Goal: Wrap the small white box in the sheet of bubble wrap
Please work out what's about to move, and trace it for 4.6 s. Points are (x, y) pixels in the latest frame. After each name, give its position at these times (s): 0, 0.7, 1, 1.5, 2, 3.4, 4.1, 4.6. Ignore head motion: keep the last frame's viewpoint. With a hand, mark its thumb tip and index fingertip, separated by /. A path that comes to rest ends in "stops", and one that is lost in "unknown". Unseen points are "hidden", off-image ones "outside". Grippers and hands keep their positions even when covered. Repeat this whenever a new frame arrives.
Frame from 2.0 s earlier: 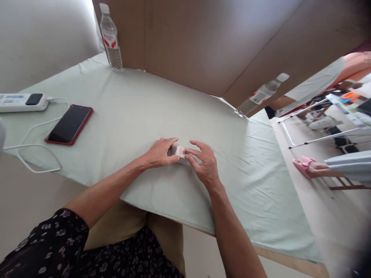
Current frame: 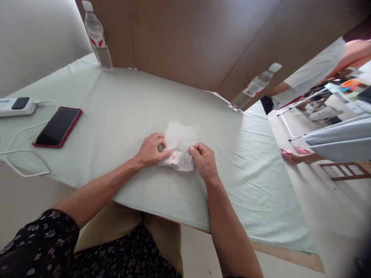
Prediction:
small white box with red logo: (175, 159) (176, 153) (176, 153) (176, 153) (176, 153) (176, 153) (198, 144) (176, 149)
sheet of bubble wrap: (180, 147) (182, 149) (182, 151) (176, 149) stops
left hand: (170, 151)/(165, 150) (156, 138)/(158, 135) (163, 151)/(165, 151) (163, 148)/(165, 147) (167, 149)/(169, 148) (166, 169)/(169, 141) (163, 158)/(166, 139) (162, 158)/(166, 140)
right hand: (191, 147)/(190, 152) (209, 143)/(211, 140) (216, 142)/(218, 142) (188, 152)/(188, 142) (179, 184)/(173, 182) (185, 171)/(186, 149) (195, 149)/(201, 135) (177, 156)/(177, 140)

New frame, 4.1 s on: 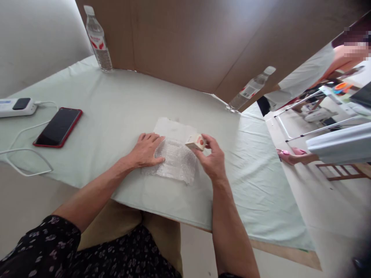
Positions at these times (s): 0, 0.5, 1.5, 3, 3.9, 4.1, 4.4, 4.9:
small white box with red logo: (196, 143) (174, 149) (176, 149) (172, 155) stops
sheet of bubble wrap: (173, 151) (173, 151) (175, 140) (173, 145) stops
left hand: (162, 158)/(165, 139) (161, 157)/(165, 140) (168, 159)/(168, 148) (171, 152)/(163, 152) (168, 151)/(170, 143) stops
right hand: (193, 148)/(199, 135) (176, 155)/(175, 140) (185, 156)/(181, 157) (181, 151)/(180, 153) (183, 151)/(183, 145) (180, 154)/(179, 147) (178, 157)/(178, 147) (178, 153)/(176, 150)

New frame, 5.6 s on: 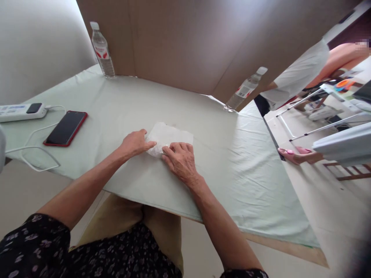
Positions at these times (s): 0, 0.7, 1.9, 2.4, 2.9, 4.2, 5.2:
sheet of bubble wrap: (169, 140) (170, 139) (178, 141) (177, 142) (179, 145) (172, 143) (174, 144)
left hand: (154, 143)/(147, 135) (158, 144)/(153, 142) (167, 148)/(169, 144) (168, 149)/(169, 149) (171, 152)/(172, 151) (172, 152)/(170, 150) (171, 153)/(175, 146)
right hand: (164, 155)/(164, 152) (164, 156)/(164, 152) (170, 155)/(167, 153) (180, 150)/(179, 147) (182, 154)/(192, 143) (180, 153)/(180, 138) (172, 138)/(179, 132)

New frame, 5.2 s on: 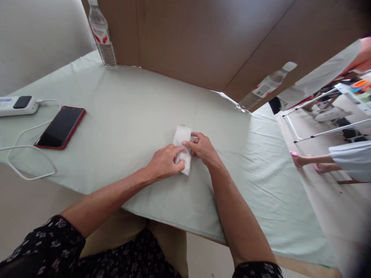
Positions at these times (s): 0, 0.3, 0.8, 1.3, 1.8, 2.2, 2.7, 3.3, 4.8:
small white box with red logo: hidden hidden hidden hidden hidden (184, 166) (183, 163) (183, 162) (176, 159)
sheet of bubble wrap: (183, 149) (184, 149) (187, 148) (186, 163) (184, 165) (186, 161) (185, 157) (184, 157) (175, 159)
left hand: (181, 161)/(184, 151) (178, 161)/(190, 147) (180, 160)/(184, 156) (183, 163)/(186, 151) (178, 162)/(182, 157) (180, 163)/(186, 155) (183, 162)/(188, 145) (183, 162)/(185, 140) (177, 148)/(175, 154)
right hand: (181, 142)/(188, 134) (184, 141)/(186, 141) (190, 136)/(189, 134) (190, 167)/(188, 166) (184, 166)/(185, 163) (189, 156)/(186, 157) (187, 162)/(195, 143) (183, 165)/(185, 154) (182, 160)/(178, 161)

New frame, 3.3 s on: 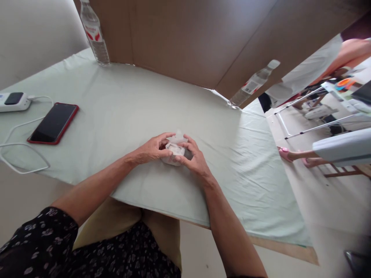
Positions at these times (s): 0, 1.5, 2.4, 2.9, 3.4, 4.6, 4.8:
small white box with red logo: (174, 154) (167, 149) (168, 149) (169, 148) (166, 149) (170, 149) (174, 153)
sheet of bubble wrap: (176, 150) (167, 151) (170, 151) (171, 149) (169, 149) (172, 151) (177, 152)
left hand: (173, 154)/(176, 134) (168, 141)/(167, 147) (167, 140)/(167, 144) (164, 155)/(172, 130) (163, 155)/(168, 131) (167, 157)/(175, 134) (169, 161)/(179, 137)
right hand: (174, 157)/(177, 147) (173, 152)/(169, 153) (180, 148)/(175, 147) (168, 157)/(170, 136) (173, 149)/(173, 141) (177, 145)/(175, 146) (188, 140)/(185, 141)

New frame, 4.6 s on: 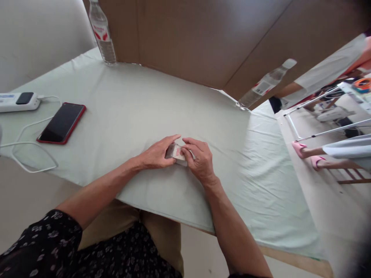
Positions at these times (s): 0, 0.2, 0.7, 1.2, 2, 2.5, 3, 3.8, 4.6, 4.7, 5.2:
small white box with red logo: (179, 154) (184, 159) (186, 164) (182, 158) (187, 158) (182, 151) (182, 151) (182, 151) (182, 151) (181, 150) (219, 144)
sheet of bubble wrap: (179, 154) (183, 156) (190, 158) (185, 149) (190, 149) (188, 142) (183, 140) (181, 139) (177, 151) stops
left hand: (173, 160)/(181, 136) (176, 165)/(186, 140) (177, 171)/(190, 148) (176, 162)/(181, 151) (178, 160)/(185, 151) (171, 146)/(165, 149) (160, 141)/(155, 144) (166, 148)/(174, 126) (171, 157)/(178, 139) (172, 162)/(179, 137) (170, 162)/(178, 140)
right hand: (184, 148)/(182, 149) (196, 143)/(192, 144) (210, 135)/(206, 139) (191, 145)/(191, 143) (192, 150)/(187, 151) (196, 146)/(193, 147) (201, 144)/(196, 143) (198, 141)/(195, 134) (188, 152)/(189, 141) (181, 155)/(184, 137) (219, 144)/(224, 135)

